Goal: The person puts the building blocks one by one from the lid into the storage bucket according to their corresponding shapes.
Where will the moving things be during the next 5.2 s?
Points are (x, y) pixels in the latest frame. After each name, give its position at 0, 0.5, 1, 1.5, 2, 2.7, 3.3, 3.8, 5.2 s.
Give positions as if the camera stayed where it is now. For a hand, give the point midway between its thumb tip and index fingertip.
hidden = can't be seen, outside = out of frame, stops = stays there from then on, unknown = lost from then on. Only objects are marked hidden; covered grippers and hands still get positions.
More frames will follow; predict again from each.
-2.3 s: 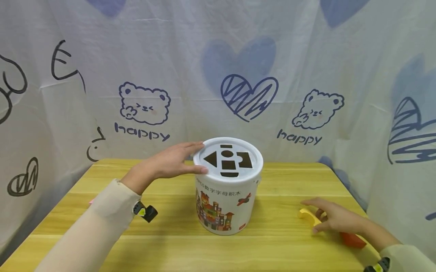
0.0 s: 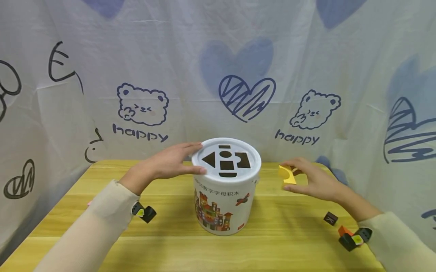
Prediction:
yellow arch block: (288, 176) (276, 160) (257, 151) (246, 153) (243, 156) hidden hidden hidden hidden
right hand: (277, 174) (266, 161) (247, 153) (237, 153) (235, 156) (235, 158) (246, 153) (268, 157) (315, 198)

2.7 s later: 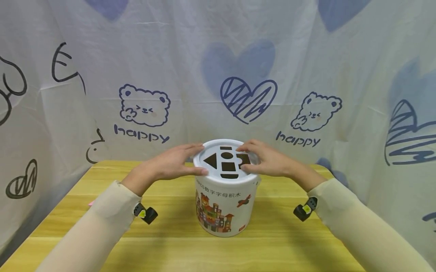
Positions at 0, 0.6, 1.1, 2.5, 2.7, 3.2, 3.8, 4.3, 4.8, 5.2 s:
dark brown square tile block: (331, 221) (331, 221) (331, 221) (331, 221) (331, 221) (331, 221) (331, 220) (325, 217) (316, 204) (306, 191)
right hand: (237, 159) (248, 154) (269, 158) (316, 200) (321, 205) (324, 211) (320, 215) (315, 210) (307, 198) (299, 186)

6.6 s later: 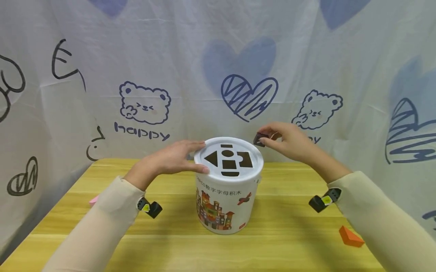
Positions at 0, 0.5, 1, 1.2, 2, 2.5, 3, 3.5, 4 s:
dark brown square tile block: (260, 140) (233, 131) (227, 141) (227, 142) hidden hidden hidden hidden hidden
right hand: (255, 138) (232, 130) (224, 137) (223, 140) (225, 144) (252, 138) (279, 148) (303, 155) (314, 169)

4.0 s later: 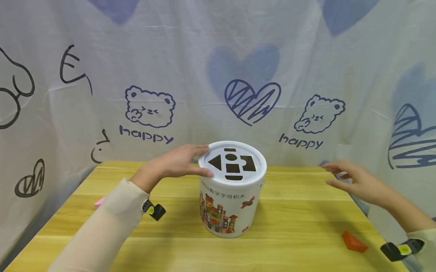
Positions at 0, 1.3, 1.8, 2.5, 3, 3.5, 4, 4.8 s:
orange triangular block: (354, 242) (354, 242) (354, 242) (354, 246) (353, 247) (346, 232) (335, 213) (313, 187)
right hand: (317, 173) (344, 225) (343, 231) (341, 239) (342, 238) (337, 224) (326, 205) (304, 182)

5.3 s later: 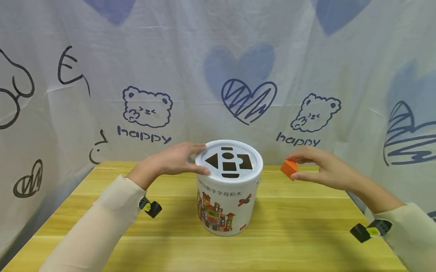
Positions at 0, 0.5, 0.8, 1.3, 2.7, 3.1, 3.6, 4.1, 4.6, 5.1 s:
orange triangular block: (290, 168) (268, 158) (257, 152) (233, 150) (213, 157) (212, 158) hidden hidden hidden hidden
right hand: (284, 167) (265, 158) (253, 154) (230, 150) (210, 159) (210, 159) (215, 157) (230, 153) (244, 157) (250, 159)

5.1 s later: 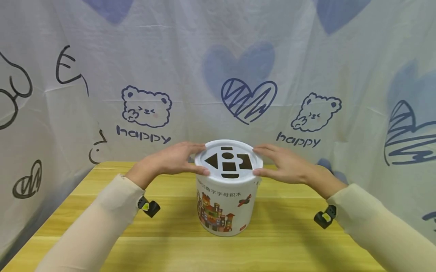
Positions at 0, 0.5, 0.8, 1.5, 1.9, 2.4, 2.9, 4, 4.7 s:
left hand: (207, 157) (207, 157) (202, 157) (174, 167) (156, 176) (139, 189) (122, 206) (117, 221) (123, 215)

